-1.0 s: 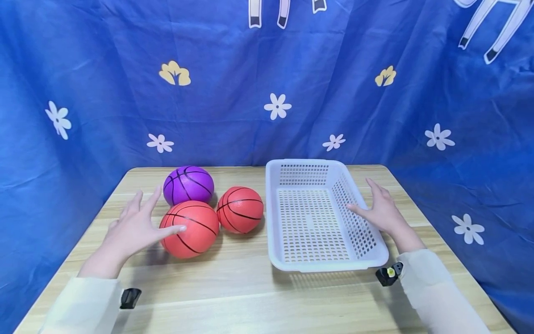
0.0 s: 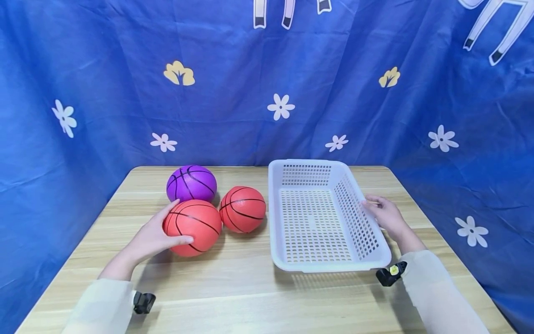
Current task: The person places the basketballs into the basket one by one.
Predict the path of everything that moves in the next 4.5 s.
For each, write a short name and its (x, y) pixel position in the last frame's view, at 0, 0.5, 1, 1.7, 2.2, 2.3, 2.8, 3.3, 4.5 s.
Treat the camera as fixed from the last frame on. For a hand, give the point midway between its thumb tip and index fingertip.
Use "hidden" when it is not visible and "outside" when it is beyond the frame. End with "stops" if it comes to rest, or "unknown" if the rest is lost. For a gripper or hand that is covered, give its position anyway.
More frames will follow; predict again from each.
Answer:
red basketball: (193, 227) (192, 227) (184, 214) (209, 177) (249, 163) (258, 161) (287, 156) (308, 160) (325, 189)
left hand: (169, 217) (168, 218) (159, 203) (183, 165) (226, 150) (235, 149) (267, 144) (287, 148) (306, 178)

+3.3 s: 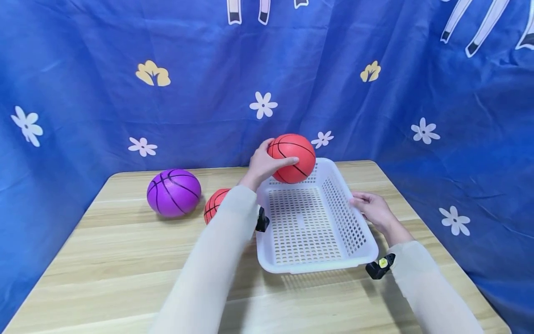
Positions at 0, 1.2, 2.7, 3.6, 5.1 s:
red basketball: (292, 159) (312, 187) (304, 189) stops
left hand: (270, 148) (292, 177) (268, 148) (199, 163) (150, 189)

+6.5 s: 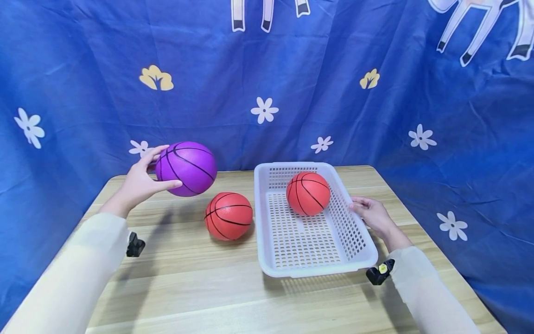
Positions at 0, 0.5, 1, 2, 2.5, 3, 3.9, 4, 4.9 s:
purple basketball: (186, 169) (224, 166) (260, 174) (313, 212) (321, 225) (326, 236) stops
left hand: (158, 164) (197, 160) (234, 167) (293, 203) (303, 218) (308, 228) (305, 226) (303, 222) (248, 186)

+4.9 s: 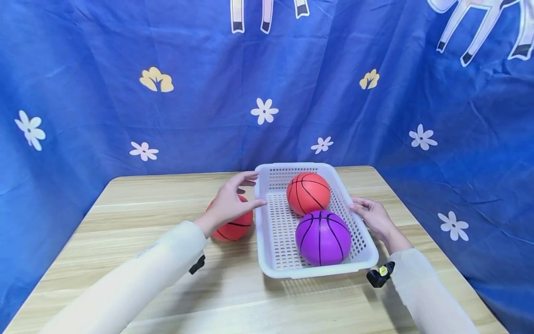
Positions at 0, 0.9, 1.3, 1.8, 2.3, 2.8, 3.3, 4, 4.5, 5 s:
red basketball: (233, 225) (233, 225) (229, 218) (230, 217) (228, 213) (235, 192) (264, 189) (283, 200) (286, 203) (287, 206)
left hand: (248, 188) (205, 202) (205, 213) (207, 214) (204, 208) (209, 186) (238, 181) (264, 191) (268, 194) (267, 200)

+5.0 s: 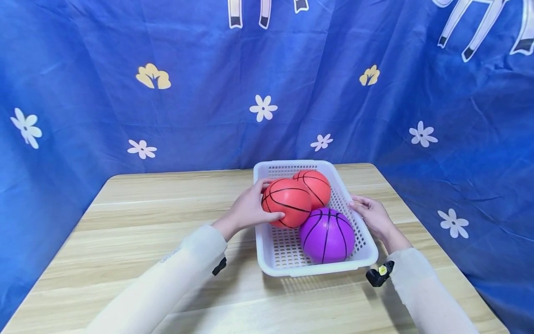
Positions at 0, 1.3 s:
left hand: (265, 198) (243, 194)
right hand: (336, 200) (338, 183)

